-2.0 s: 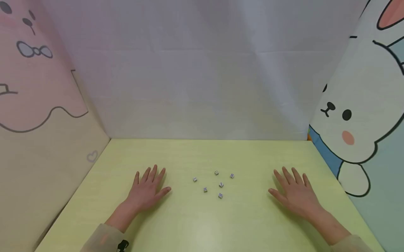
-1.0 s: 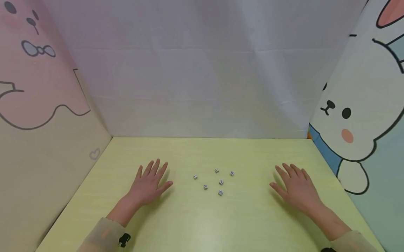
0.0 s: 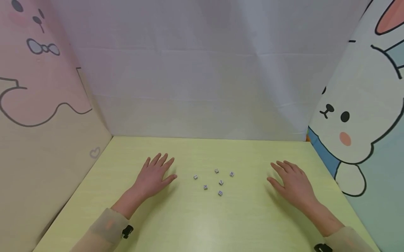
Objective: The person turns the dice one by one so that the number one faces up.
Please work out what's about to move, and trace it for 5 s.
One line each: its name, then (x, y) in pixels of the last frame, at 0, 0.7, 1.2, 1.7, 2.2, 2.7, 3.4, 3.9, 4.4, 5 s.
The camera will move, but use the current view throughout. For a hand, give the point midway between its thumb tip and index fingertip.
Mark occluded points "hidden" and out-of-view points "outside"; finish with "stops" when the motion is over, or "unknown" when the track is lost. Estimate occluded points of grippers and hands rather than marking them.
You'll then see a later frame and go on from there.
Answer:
left hand: (174, 168) (181, 169) (187, 173) (192, 177) stops
right hand: (269, 172) (258, 170) (251, 170) (244, 176) (244, 180) (244, 179) (241, 175) (234, 174) stops

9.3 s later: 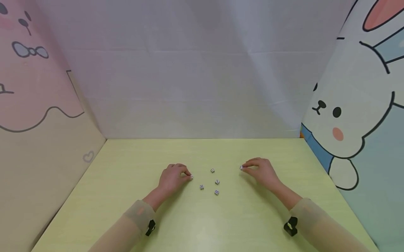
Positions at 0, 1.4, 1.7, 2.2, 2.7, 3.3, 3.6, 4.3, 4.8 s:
small white die: (241, 167) (240, 175) stops
right hand: (241, 168) (241, 175) (241, 176) (243, 177) (244, 176) (247, 174) (246, 174) (242, 175) (242, 176)

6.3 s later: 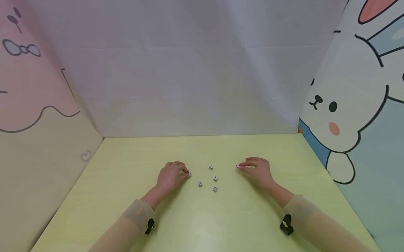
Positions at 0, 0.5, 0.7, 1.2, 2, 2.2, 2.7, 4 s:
small white die: (237, 166) (237, 170) (237, 171) (239, 172) (241, 171) (241, 170) (241, 170) (226, 158)
right hand: (239, 167) (238, 171) (238, 172) (240, 173) (243, 171) (242, 171) (240, 171) (225, 159)

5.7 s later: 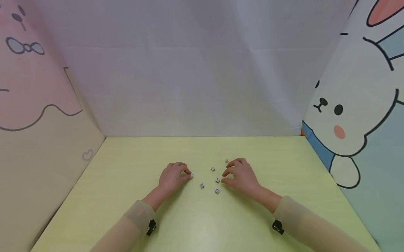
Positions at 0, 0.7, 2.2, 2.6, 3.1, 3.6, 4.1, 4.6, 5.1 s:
small white die: (217, 181) (217, 180) (240, 179) stops
right hand: (222, 180) (218, 182) (241, 180) stops

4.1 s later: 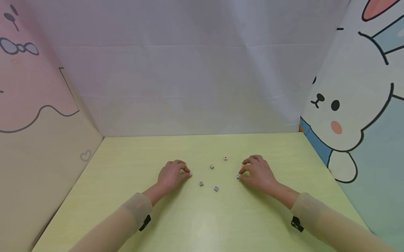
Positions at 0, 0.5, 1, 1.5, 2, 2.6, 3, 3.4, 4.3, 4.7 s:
small white die: (239, 176) (238, 176) (238, 176) (238, 176) (239, 164) (239, 167) (236, 177) (238, 177) stops
right hand: (240, 177) (240, 177) (240, 177) (239, 177) (240, 166) (240, 168) (237, 178) (240, 179) (247, 176) (245, 177)

